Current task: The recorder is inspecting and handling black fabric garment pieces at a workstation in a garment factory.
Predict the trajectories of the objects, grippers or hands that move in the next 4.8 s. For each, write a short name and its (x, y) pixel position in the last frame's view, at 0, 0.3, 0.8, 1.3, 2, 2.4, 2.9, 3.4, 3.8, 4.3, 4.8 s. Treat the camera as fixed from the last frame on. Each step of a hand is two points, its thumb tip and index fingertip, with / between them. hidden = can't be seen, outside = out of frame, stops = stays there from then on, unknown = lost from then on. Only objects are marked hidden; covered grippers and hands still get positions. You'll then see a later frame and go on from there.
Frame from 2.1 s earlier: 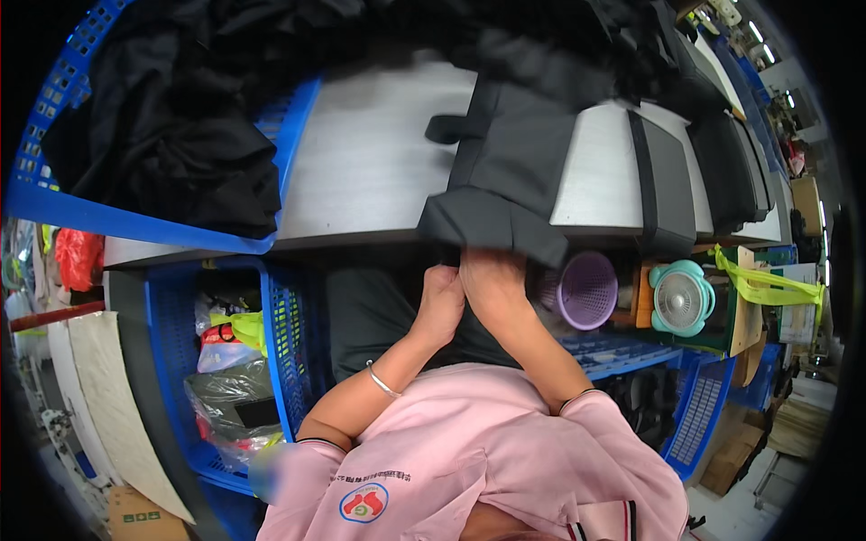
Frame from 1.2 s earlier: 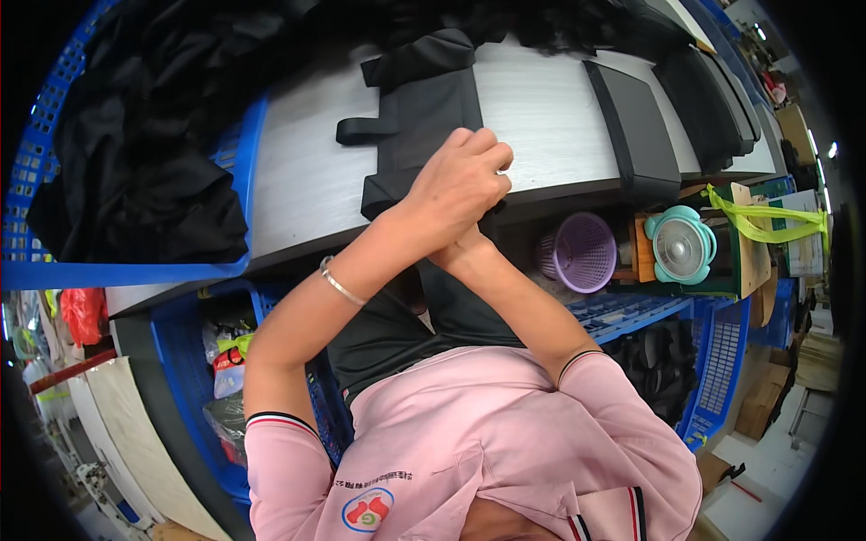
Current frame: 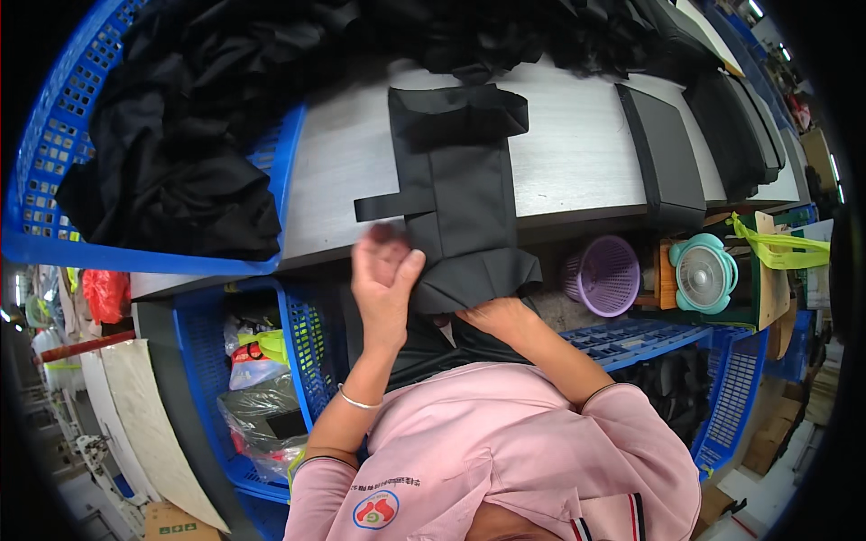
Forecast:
black fabric pouch with strap loop: (457, 196) (427, 224) (459, 275) (437, 268) (448, 264) (476, 302) (612, 330) (625, 396) hidden hidden hidden
left hand: (420, 255)/(385, 222) (403, 235)/(404, 225) (413, 281)/(430, 264) (409, 265)/(409, 255) (422, 260)/(424, 245) (410, 257)/(430, 246) (499, 283)/(499, 259) (474, 294)/(476, 282) (477, 293)/(484, 287) (492, 304)/(499, 284) (527, 191)/(552, 164)
right hand: (447, 294)/(433, 266) (474, 336)/(466, 326) (496, 264)/(495, 266) (534, 224)/(540, 206) (521, 249)/(519, 214) (492, 293)/(494, 297) (638, 346)/(637, 345) (575, 396)/(609, 381) (607, 353)/(614, 353) (551, 29)/(562, 15) (560, 223)/(556, 212)

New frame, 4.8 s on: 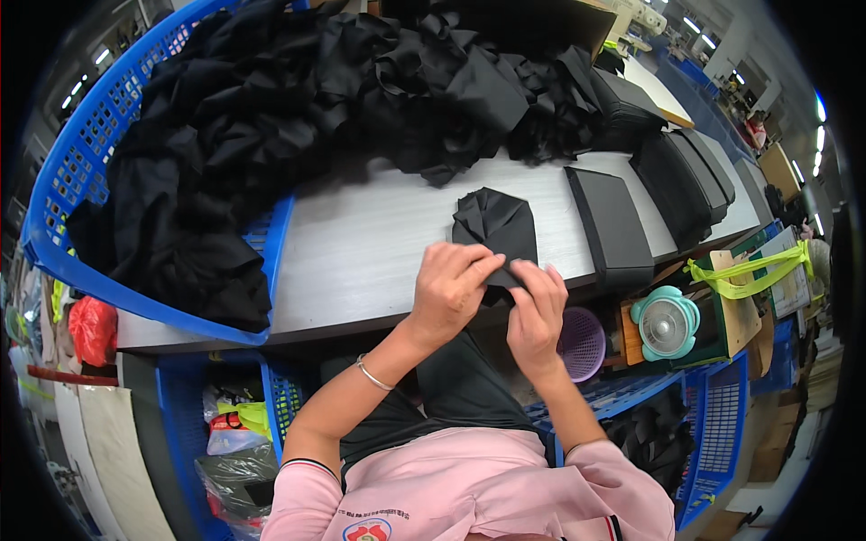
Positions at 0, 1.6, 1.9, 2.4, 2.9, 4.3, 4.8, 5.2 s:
black fabric pouch with strap loop: (495, 239) (522, 338) (532, 351) (480, 279) (468, 352) (398, 346) (414, 342) (389, 310)
left hand: (482, 275)/(500, 251) (507, 423)/(533, 414) (491, 398)/(501, 388) (484, 245)/(486, 242) (495, 319)/(496, 317) (383, 259)/(400, 237) (432, 318)/(421, 293) (395, 322)/(400, 300)
right hand: (512, 300)/(507, 291) (585, 279)/(568, 271) (584, 326)/(575, 312) (453, 304)/(436, 293) (518, 384)/(575, 354) (481, 327)/(481, 318) (486, 287)/(469, 288) (438, 291)/(437, 266)

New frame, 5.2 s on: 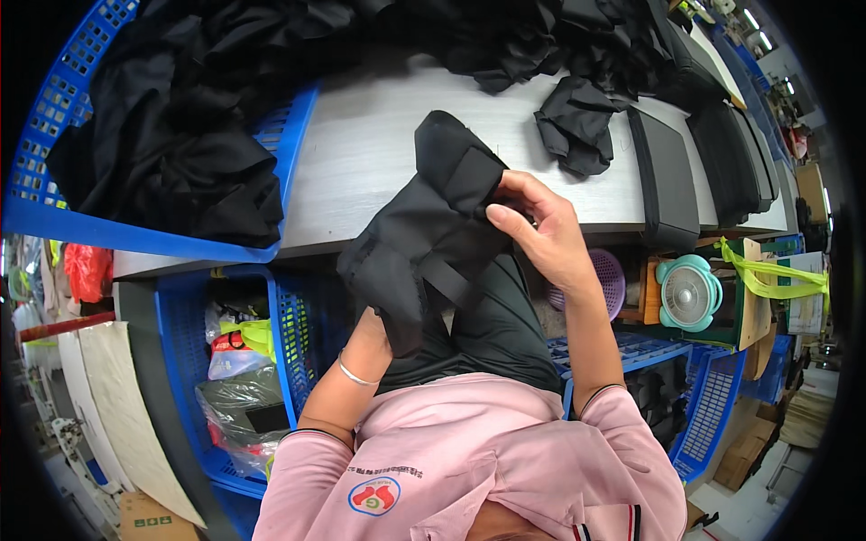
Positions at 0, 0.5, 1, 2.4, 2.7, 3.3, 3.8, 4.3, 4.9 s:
black fabric pouch with strap loop: (422, 227) (414, 212) (422, 175) (476, 136) (486, 139) (486, 139) (486, 139) (486, 139) (506, 174)
stiff dark gray insert panel: (666, 176) (666, 176) (666, 176) (666, 176) (658, 167) (637, 136) (441, 237) (497, 275) hidden
left hand: (427, 241)/(433, 216) (332, 246)/(353, 225) (341, 236)/(338, 222) (412, 171)/(382, 128) (429, 182)/(400, 133) (535, 305)/(528, 208) (481, 294)/(511, 257) (454, 238)/(445, 210) (520, 294)/(559, 282)
right hand: (489, 212)/(489, 182) (519, 233)/(522, 231) (526, 209)/(514, 211) (540, 186)/(565, 150) (649, 178)/(666, 172) (627, 248)/(640, 236) (514, 324)/(518, 323) (534, 331)/(534, 298) (496, 253)/(496, 248)

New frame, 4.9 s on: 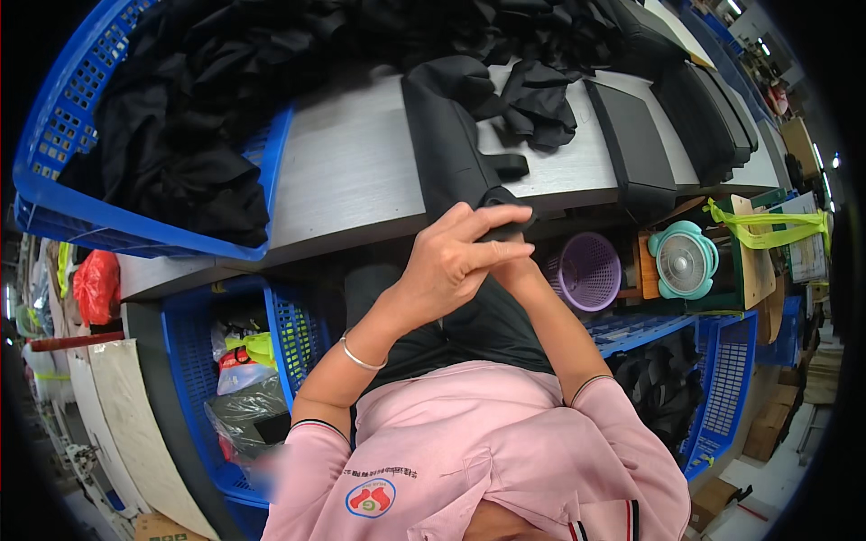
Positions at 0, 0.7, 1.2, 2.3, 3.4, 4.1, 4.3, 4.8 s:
black fabric pouch with strap loop: (453, 149) (467, 171) (453, 169) (444, 154) (415, 216) (434, 245) (441, 245) (457, 253)
left hand: (488, 260)/(522, 242) (446, 260)/(447, 214) (450, 272)/(443, 218) (447, 255)/(455, 278) (390, 231)/(394, 211) (424, 252)/(429, 244) (413, 244)/(422, 230) (423, 263)/(430, 257)
right hand: (465, 230)/(465, 226) (500, 203)/(479, 183) (486, 202)/(460, 191) (431, 252)/(417, 214) (504, 255)/(496, 253) (470, 226)/(472, 222) (487, 220)/(486, 215) (492, 251)/(499, 233)

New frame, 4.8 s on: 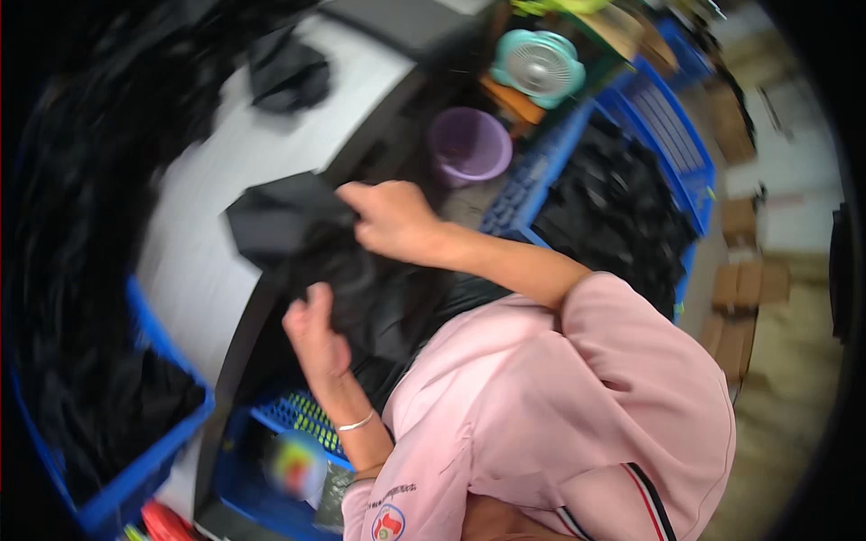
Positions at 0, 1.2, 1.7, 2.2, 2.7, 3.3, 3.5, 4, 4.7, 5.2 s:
black fabric pouch with strap loop: (325, 257) (697, 315) hidden hidden hidden hidden hidden hidden hidden hidden
black fabric pouch with strap loop: (288, 73) (288, 73) (288, 73) (280, 70) (311, 106) (328, 123) (316, 145) (354, 132) (383, 160) (352, 151)
left hand: (313, 288)/(316, 276) outside outside (375, 241)/(376, 210) (342, 115)/(294, 114) (332, 165)/(324, 156) (293, 169)/(278, 157) (364, 175)/(355, 160) (337, 196)/(330, 182) (325, 204)/(317, 204)
right hand: (355, 223)/(347, 202) (689, 332)/(684, 331) (606, 214)/(613, 198) (306, 77)/(297, 69) (362, 110)/(351, 107) (379, 149)/(363, 145) (362, 176)/(347, 168) (387, 163)/(382, 165) (418, 178)/(403, 174) (384, 178)/(366, 172)

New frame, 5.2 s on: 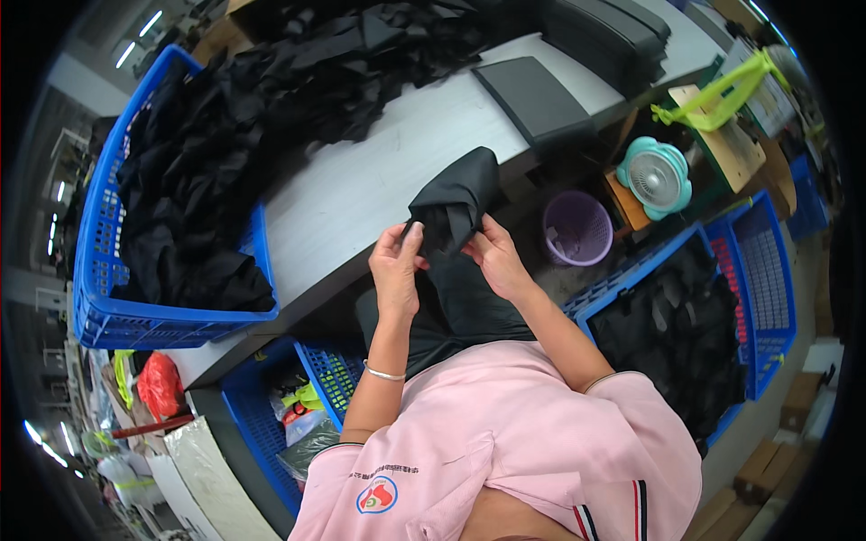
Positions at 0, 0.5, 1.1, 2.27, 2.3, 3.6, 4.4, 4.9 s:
black fabric pouch with strap loop: (453, 200) (388, 186) (377, 188) (427, 188) (436, 193) (357, 238) (398, 261) (387, 307)
left hand: (418, 228)/(415, 226) (388, 222)/(385, 218) (427, 255)/(425, 247) (417, 247)/(411, 240) (411, 241)/(405, 235) (319, 203)/(326, 201) (352, 231)/(371, 230) (426, 246)/(466, 206)
right hand: (467, 228)/(456, 219) (427, 226)/(420, 216) (385, 197)/(370, 181) (407, 157)/(400, 151) (406, 156)/(399, 151) (445, 246)/(445, 235) (403, 202)/(403, 220) (411, 310)/(408, 310)

